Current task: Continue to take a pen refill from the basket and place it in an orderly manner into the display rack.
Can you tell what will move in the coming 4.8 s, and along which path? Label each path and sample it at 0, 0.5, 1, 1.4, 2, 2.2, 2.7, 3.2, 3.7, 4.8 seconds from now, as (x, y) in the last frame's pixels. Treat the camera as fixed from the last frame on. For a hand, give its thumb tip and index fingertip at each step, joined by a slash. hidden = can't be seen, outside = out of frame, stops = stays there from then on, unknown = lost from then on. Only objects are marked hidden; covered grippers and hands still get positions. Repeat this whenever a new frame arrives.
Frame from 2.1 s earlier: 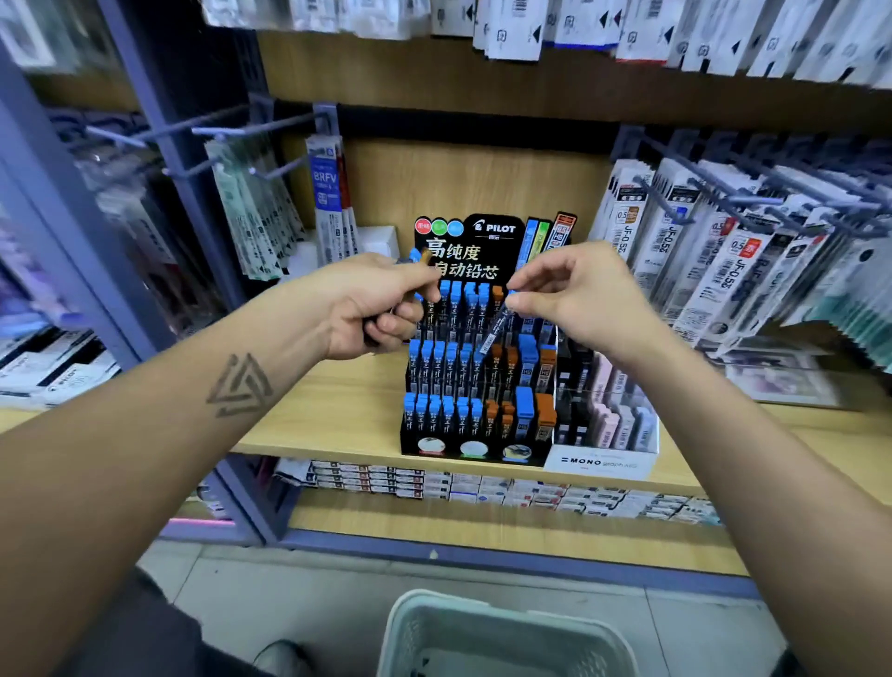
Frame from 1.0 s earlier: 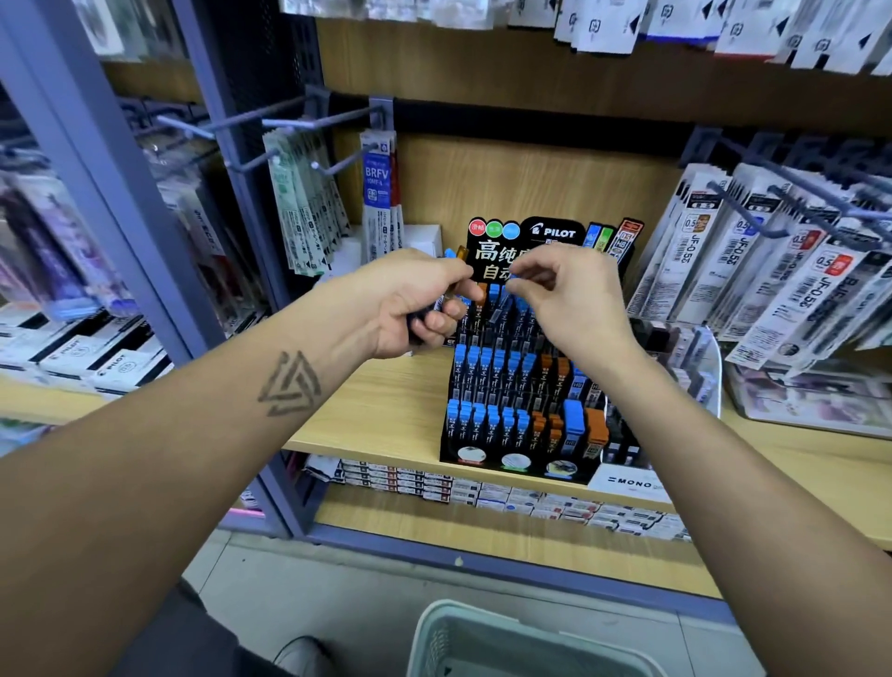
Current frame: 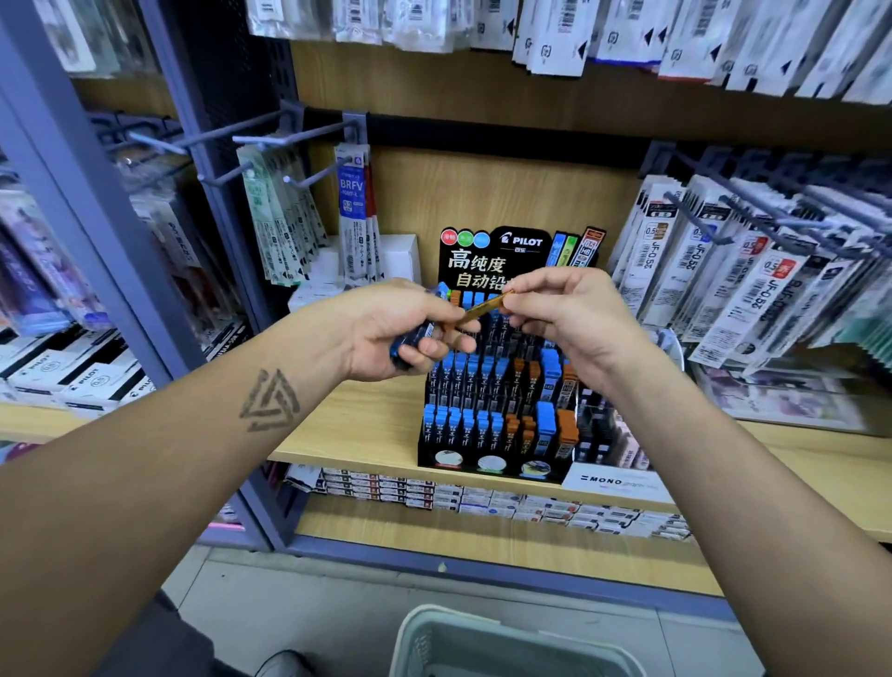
orange-capped pencil lead case: (482, 309) (525, 334) (542, 321) (529, 357) (520, 388) (521, 382) (521, 382) (521, 382) (521, 382) hidden
blue-capped pencil lead case: hidden hidden hidden hidden hidden (471, 346) (533, 331) (520, 291) (475, 313) hidden
left hand: (465, 321)/(477, 330) (507, 329)/(508, 307) (528, 358)/(522, 350) (504, 325)/(501, 319) (499, 334)/(502, 341) (511, 346)/(515, 348) (519, 342)/(529, 358) (443, 305)/(452, 304) (430, 307)/(440, 311) (544, 336)/(549, 351)
right hand: (510, 312)/(507, 297) (527, 356)/(520, 304) (547, 315)/(546, 294) (532, 334)/(533, 323) (513, 372)/(519, 369) (523, 330)/(514, 329) (559, 320)/(556, 305) (534, 270)/(539, 259) (476, 286)/(479, 285) (583, 320)/(576, 300)

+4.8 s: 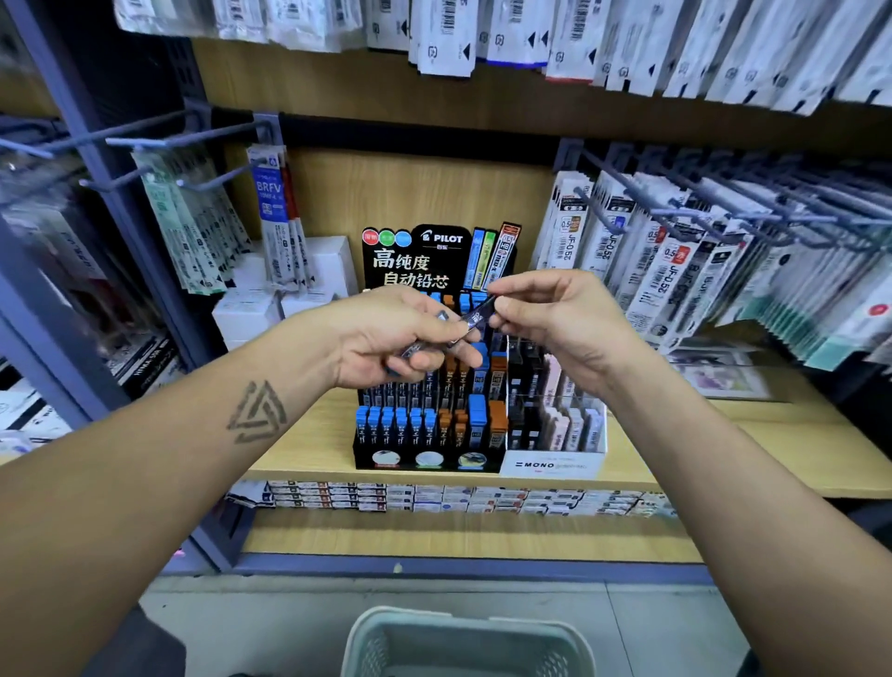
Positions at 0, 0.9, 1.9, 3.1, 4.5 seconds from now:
black pencil lead case: (475, 317) (569, 313) (567, 318) (589, 335) (589, 335)
blue-capped pencil lead case: hidden (494, 284) (495, 295) (507, 308) (421, 340)
left hand: (465, 330)/(473, 344) (499, 306)/(511, 311) (500, 318)/(507, 323) (514, 332)/(518, 333) (397, 325)/(398, 308)
right hand: (502, 312)/(495, 294) (586, 297)/(586, 286) (574, 295)/(571, 288) (602, 320)/(596, 314) (409, 351)/(413, 317)

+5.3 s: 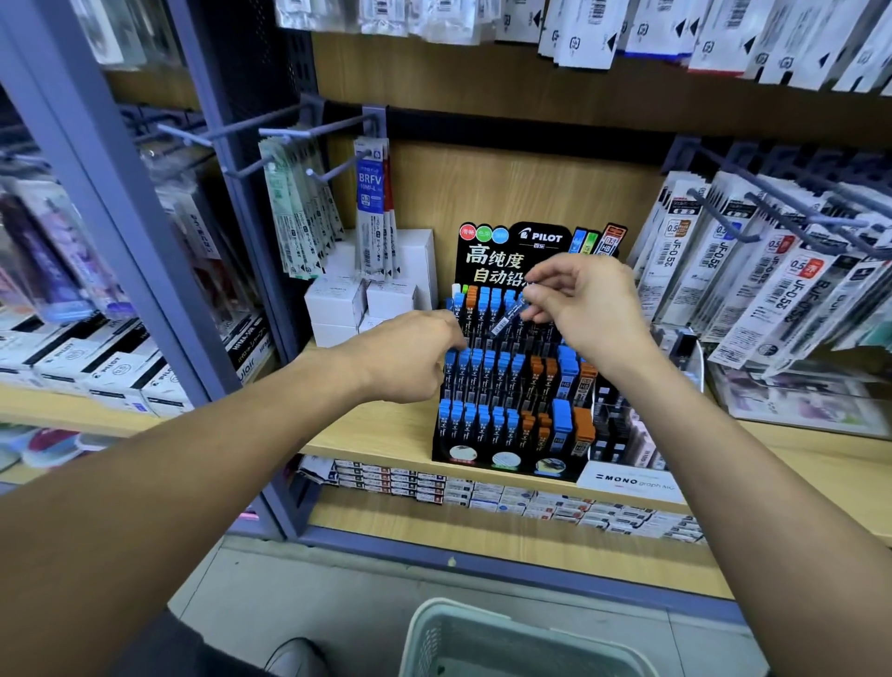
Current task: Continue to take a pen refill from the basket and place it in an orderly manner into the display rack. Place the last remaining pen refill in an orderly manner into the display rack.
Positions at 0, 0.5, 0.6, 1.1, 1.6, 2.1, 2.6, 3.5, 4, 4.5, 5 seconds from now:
blue-capped pencil lead case: (509, 315) (516, 301) (516, 300) (522, 303) (523, 302) (509, 309) (520, 312) hidden hidden hidden hidden
left hand: (432, 360)/(464, 339) (439, 350)/(469, 327) (442, 348)/(470, 326) (452, 343)/(479, 322) (476, 328)/(491, 308) (466, 339)/(492, 316) (455, 326)/(485, 319) outside outside outside outside
right hand: (534, 289)/(526, 281) (539, 275)/(533, 266) (542, 273)/(536, 261) (543, 276)/(537, 269) (541, 276)/(538, 268) (514, 297)/(511, 290) (555, 278)/(530, 265) outside outside outside outside

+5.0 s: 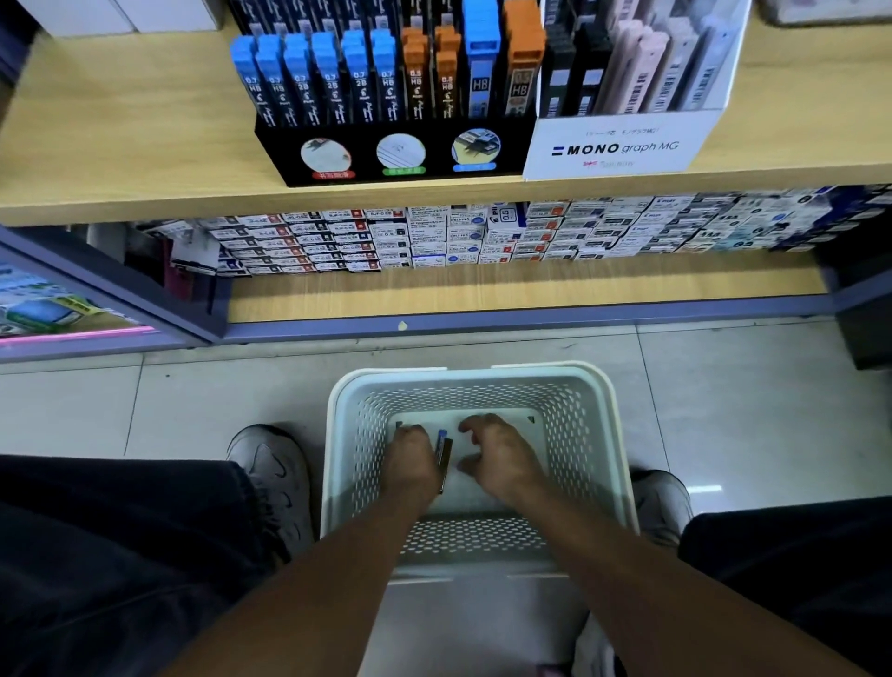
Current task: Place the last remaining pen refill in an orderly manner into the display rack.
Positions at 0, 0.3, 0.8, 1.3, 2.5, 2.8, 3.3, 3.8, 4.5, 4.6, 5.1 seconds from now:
orange-capped pencil lead case: (446, 461) (453, 452) (457, 464) (476, 442) outside outside outside outside outside outside outside
blue-capped pencil lead case: (439, 448) (445, 447) (452, 445) (505, 424) outside outside outside outside outside outside outside
left hand: (432, 463)/(423, 449) (451, 462)/(433, 456) (454, 474)/(457, 470) (471, 455)/(476, 452) outside outside outside outside outside outside outside
right hand: (458, 461)/(461, 427) (455, 460)/(452, 424) (468, 462)/(467, 449) (485, 458)/(493, 455) outside outside outside outside outside outside outside

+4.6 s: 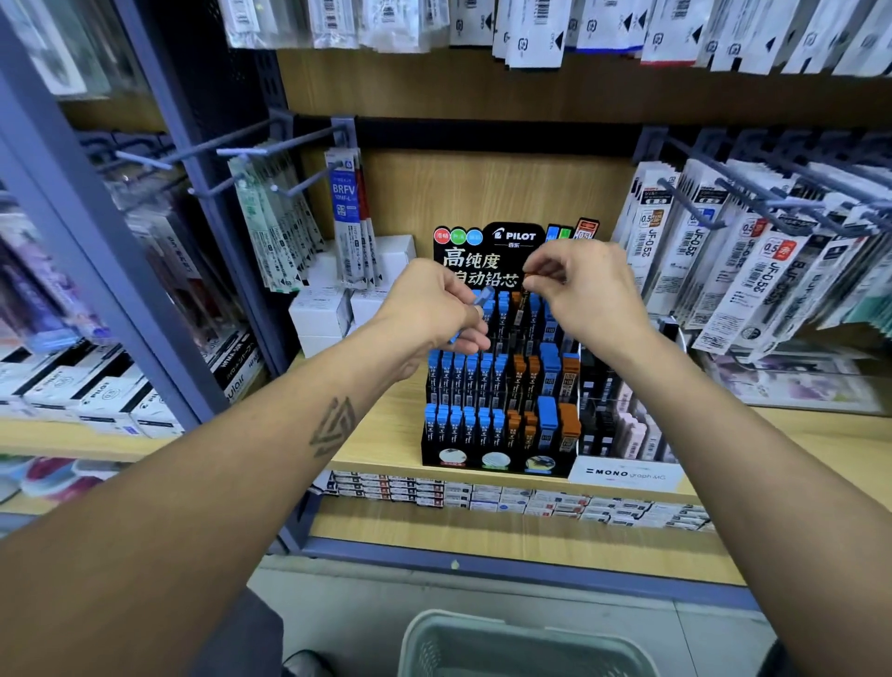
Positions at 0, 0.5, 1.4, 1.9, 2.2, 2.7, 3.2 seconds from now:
blue-capped pencil lead case: (479, 302) (482, 298) (518, 320) (526, 315) (521, 298) (501, 311) (501, 313)
left hand: (469, 322)/(466, 309) (475, 319)/(476, 307) (506, 313)/(496, 287) (512, 348)/(510, 344) (458, 301)/(471, 296) (449, 333)/(482, 311) (448, 323)/(480, 289)
right hand: (527, 279)/(522, 269) (531, 279)/(524, 275) (522, 334)/(528, 322) (529, 302)/(532, 278) (528, 281)/(528, 268) (504, 306)/(500, 303) (567, 280)/(551, 270)

